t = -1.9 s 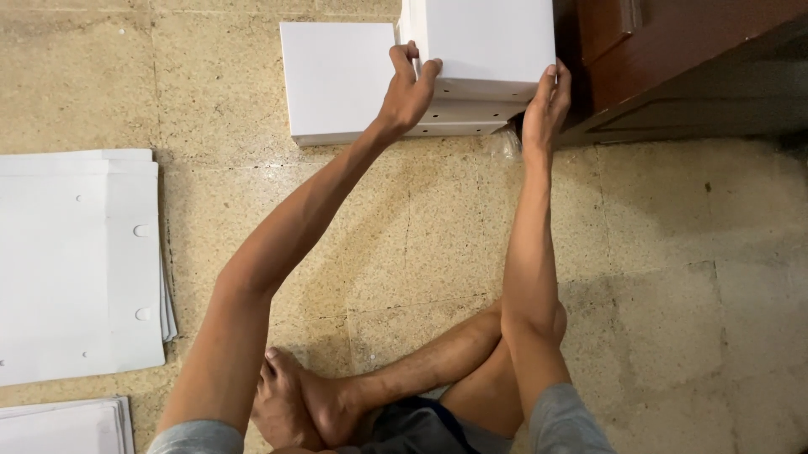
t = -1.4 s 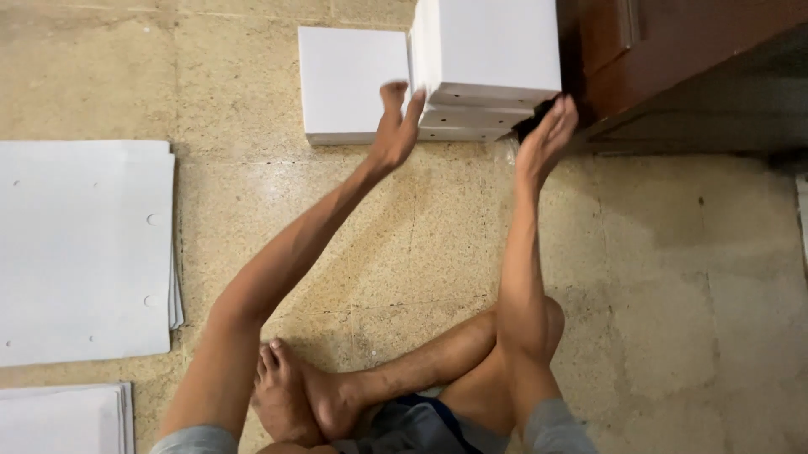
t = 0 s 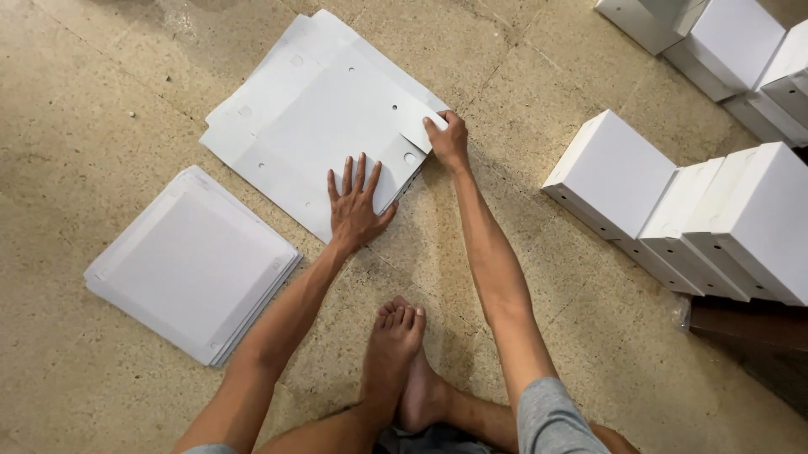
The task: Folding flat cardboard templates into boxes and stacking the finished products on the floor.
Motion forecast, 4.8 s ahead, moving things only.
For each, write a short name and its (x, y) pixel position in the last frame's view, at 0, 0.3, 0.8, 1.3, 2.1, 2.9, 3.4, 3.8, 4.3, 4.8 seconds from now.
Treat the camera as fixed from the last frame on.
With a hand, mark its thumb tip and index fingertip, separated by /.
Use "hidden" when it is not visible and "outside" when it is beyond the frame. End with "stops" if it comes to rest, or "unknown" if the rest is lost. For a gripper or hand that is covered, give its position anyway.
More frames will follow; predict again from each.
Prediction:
white and grey cardboard box template: (326, 125) (330, 125) (300, 96) (261, 119) (504, 269) (498, 273) (507, 278) (494, 276) (494, 284) (492, 295)
left hand: (395, 201)/(380, 162) (399, 203)/(374, 158) (334, 211)/(315, 178) (246, 254)/(240, 223) (460, 237)/(458, 221) (496, 320)/(505, 283) (521, 297)/(523, 271) (584, 261)/(607, 255) (593, 274)/(596, 271) (572, 312)/(571, 310)
right hand: (422, 119)/(431, 119) (427, 111)/(427, 115) (387, 133)/(382, 120) (490, 173)/(531, 139) (580, 317)/(587, 306) (567, 328)/(571, 320) (597, 315)/(589, 309) (595, 316)/(590, 307) (593, 310)/(578, 310) (592, 311)/(581, 322)

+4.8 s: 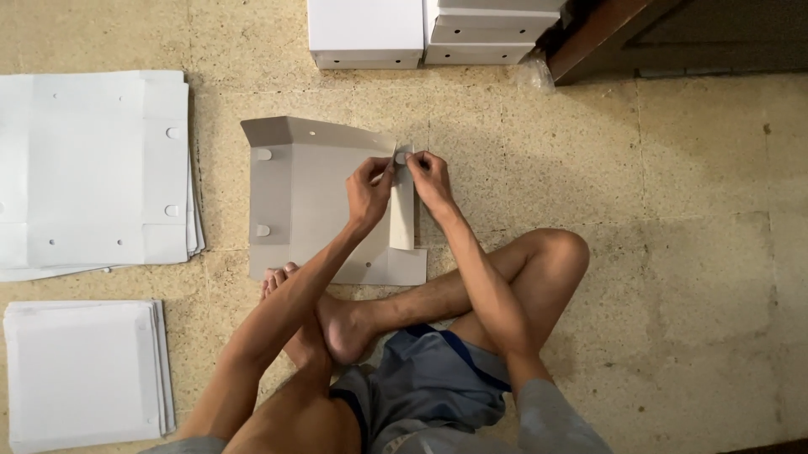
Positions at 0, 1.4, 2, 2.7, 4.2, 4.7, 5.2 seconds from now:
white and grey cardboard box template: (331, 206) (332, 204) (323, 202) (313, 201) stops
left hand: (393, 168)/(395, 166) (404, 177)/(396, 150) (387, 163)/(383, 152) (384, 165)/(380, 148) (376, 250)/(378, 245) (377, 237)/(376, 237) (383, 235)/(384, 228)
right hand: (407, 154)/(408, 170) (404, 153)/(405, 171) (403, 249)/(405, 241) (377, 251)/(381, 255) (378, 199)/(386, 208) (393, 217)/(395, 223) (391, 217)/(388, 229)

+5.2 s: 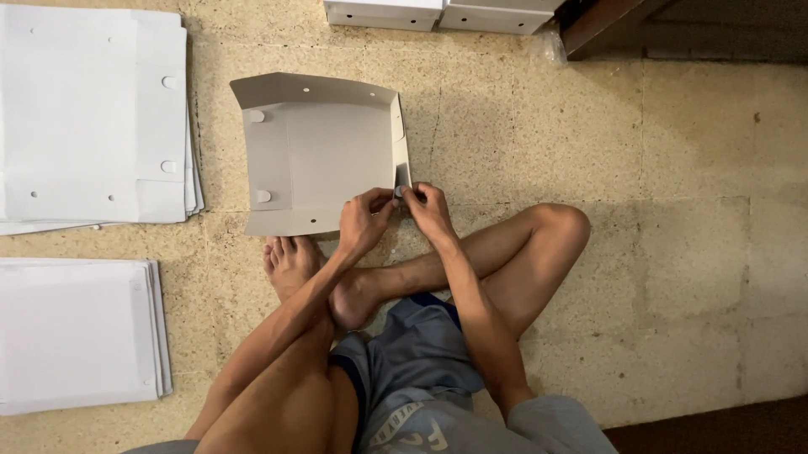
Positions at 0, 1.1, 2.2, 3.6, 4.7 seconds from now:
white and grey cardboard box template: (326, 159) (316, 161) (360, 168) (350, 179) (367, 187)
left hand: (394, 204)/(394, 197) (392, 208)/(389, 202) (290, 142)/(241, 110) (277, 136)/(267, 116) (288, 149)/(306, 147)
right hand: (404, 186)/(399, 199) (394, 189)/(390, 207) (413, 111)/(437, 85) (364, 117)/(373, 90) (404, 103)/(406, 115)

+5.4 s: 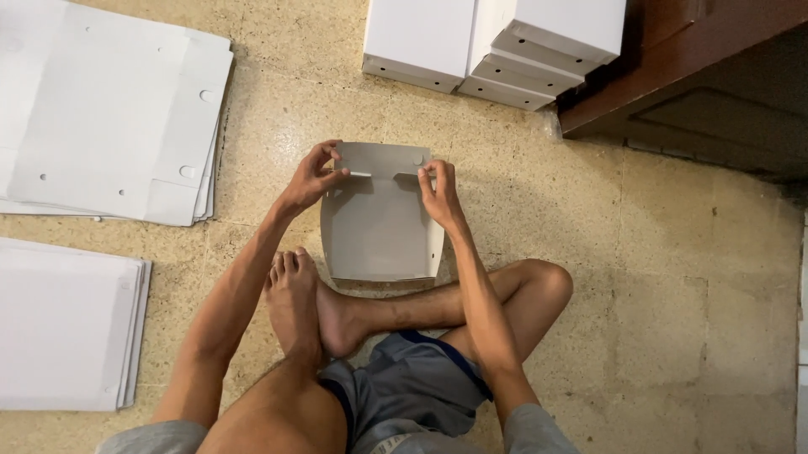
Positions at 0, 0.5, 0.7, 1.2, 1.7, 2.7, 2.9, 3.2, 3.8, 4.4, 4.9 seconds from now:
white and grey cardboard box template: (381, 217) (386, 224) (373, 210) (355, 183) (346, 179) (343, 183) (343, 182) (342, 181) (339, 179) (337, 179) (331, 179)
left hand: (351, 171)/(340, 160) (353, 168)/(355, 165) (371, 135)/(373, 141) (413, 152)/(412, 149) (393, 208)/(391, 198) (380, 236)/(378, 235) (379, 236)/(378, 234) (379, 237)/(383, 231) (383, 241)/(384, 234) (381, 241)/(382, 230) (377, 239)/(380, 229)
right hand: (420, 170)/(423, 171) (418, 172)/(415, 177) (427, 176)/(426, 179) (406, 213)/(410, 221) (393, 221)/(397, 225) (394, 226)/(393, 238) (393, 225)/(393, 239) (391, 225)/(391, 237) (384, 225)/(384, 235) (395, 224)/(388, 236) (386, 230)/(381, 234)

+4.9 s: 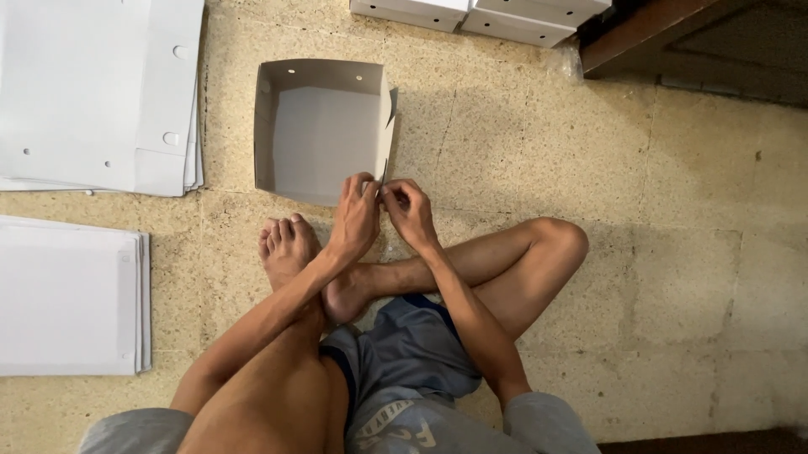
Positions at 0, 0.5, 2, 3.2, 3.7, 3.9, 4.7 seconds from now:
white and grey cardboard box template: (322, 132) (332, 138) (332, 157) (328, 159) (324, 157) (330, 153) (347, 138)
left hand: (377, 198)/(379, 187) (377, 205)/(377, 189) (392, 140)/(393, 139) (391, 150)/(394, 146) (395, 156)/(402, 144) (403, 157)/(407, 146) (398, 191)/(403, 190)
right hand: (386, 188)/(380, 192) (383, 188)/(389, 201) (405, 134)/(405, 152) (400, 140)/(401, 160) (406, 143)/(402, 154) (415, 152)/(406, 164) (410, 203)/(404, 178)

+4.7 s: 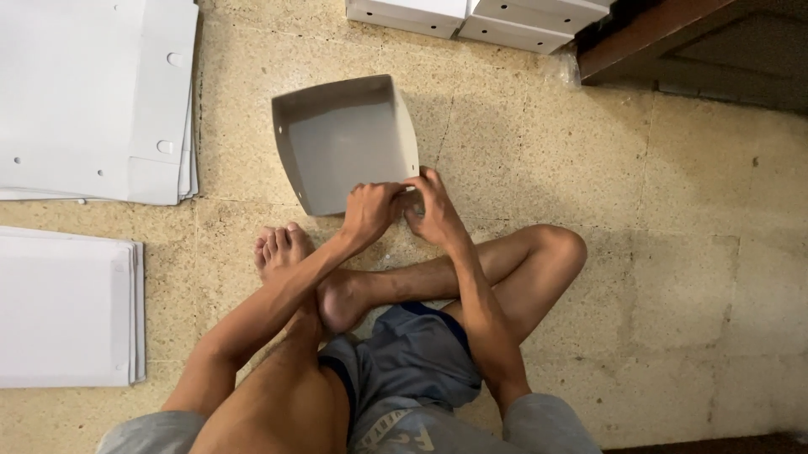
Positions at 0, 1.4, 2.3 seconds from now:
white and grey cardboard box template: (346, 146) (353, 123) (353, 125)
left hand: (397, 199)/(402, 197) (328, 187)/(300, 141) (325, 189)/(305, 146)
right hand: (409, 210)/(403, 186) (391, 179)/(390, 181) (395, 180)/(395, 183)

